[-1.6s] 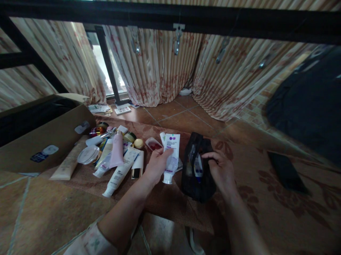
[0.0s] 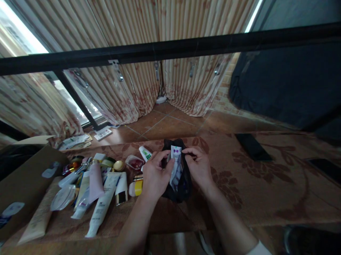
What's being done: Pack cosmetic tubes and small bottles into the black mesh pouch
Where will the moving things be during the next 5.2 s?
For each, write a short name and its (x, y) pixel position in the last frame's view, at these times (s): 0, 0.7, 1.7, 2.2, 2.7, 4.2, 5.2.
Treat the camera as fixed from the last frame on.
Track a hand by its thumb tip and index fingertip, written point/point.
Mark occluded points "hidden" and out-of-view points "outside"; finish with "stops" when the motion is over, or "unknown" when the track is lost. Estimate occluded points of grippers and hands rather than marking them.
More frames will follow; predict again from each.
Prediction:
left hand: (173, 160)/(172, 151) (168, 163)/(162, 152) (163, 159)/(163, 157) (170, 164)/(167, 163) (168, 163)/(168, 168) (165, 168)/(169, 165) (161, 164)/(164, 160)
right hand: (188, 155)/(182, 154) (183, 151)/(184, 150) (188, 150)/(186, 153) (181, 154)/(183, 164) (183, 152)/(182, 164) (186, 153)/(183, 153) (187, 153)/(184, 152)

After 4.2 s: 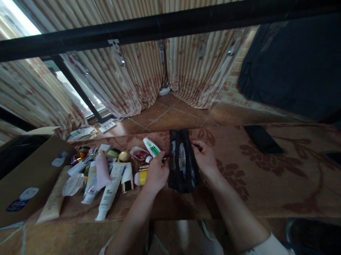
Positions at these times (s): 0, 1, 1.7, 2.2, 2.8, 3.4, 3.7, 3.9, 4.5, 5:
left hand: (170, 158)/(174, 156) (166, 155)/(168, 151) (166, 155)/(169, 152) (166, 156)/(169, 152) (167, 156)/(170, 152) (166, 156)/(169, 159) (166, 154)/(168, 159) (166, 154)/(166, 162) (167, 153)/(163, 167) (167, 153)/(163, 167)

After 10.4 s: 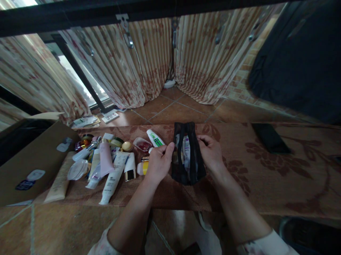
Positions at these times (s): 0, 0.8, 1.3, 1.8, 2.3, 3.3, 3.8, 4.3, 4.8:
left hand: (173, 145)/(168, 159) (174, 144)/(168, 159) (174, 145)/(169, 160) (175, 145)/(169, 160) (180, 147)/(171, 161) stops

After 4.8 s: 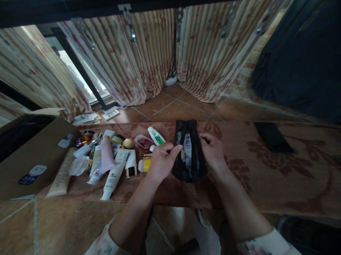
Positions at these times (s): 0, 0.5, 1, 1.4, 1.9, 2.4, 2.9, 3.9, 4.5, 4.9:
left hand: (181, 147)/(171, 158) (182, 147)/(169, 159) (180, 145)/(169, 158) (179, 144)/(170, 158) (179, 144)/(170, 158) (178, 144)/(171, 158) (179, 189)/(179, 193) (197, 188)/(198, 186) (200, 184)/(203, 196) (199, 180)/(205, 195)
right hand: (198, 136)/(193, 137) (198, 137)/(194, 136) (198, 137)/(194, 137) (198, 136)/(194, 137) (199, 131)/(195, 136) (198, 133)/(196, 141) (198, 133)/(197, 143) stops

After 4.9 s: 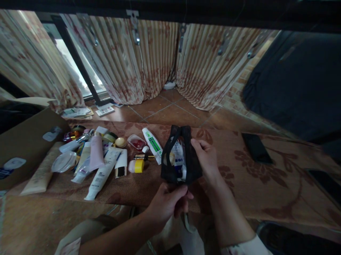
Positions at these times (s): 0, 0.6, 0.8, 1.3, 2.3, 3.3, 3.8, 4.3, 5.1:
black mesh pouch: (181, 156) (181, 156) (179, 155) (184, 157) (180, 149) (179, 157) (213, 147) (238, 143) (246, 143)
left hand: (188, 184)/(192, 199) (189, 183)/(192, 195) (185, 180)/(190, 191) (191, 187)/(195, 199) (188, 168)/(200, 179) (176, 189)/(179, 160) (207, 170)/(207, 147) (230, 167)/(227, 142) (235, 168)/(233, 145)
right hand: (192, 139)/(191, 148) (193, 139)/(191, 148) (200, 149)/(198, 159) (189, 189)/(189, 194) (185, 186)/(184, 193) (182, 185)/(185, 160) (214, 168)/(215, 153) (240, 162)/(240, 155) (247, 163)/(246, 155)

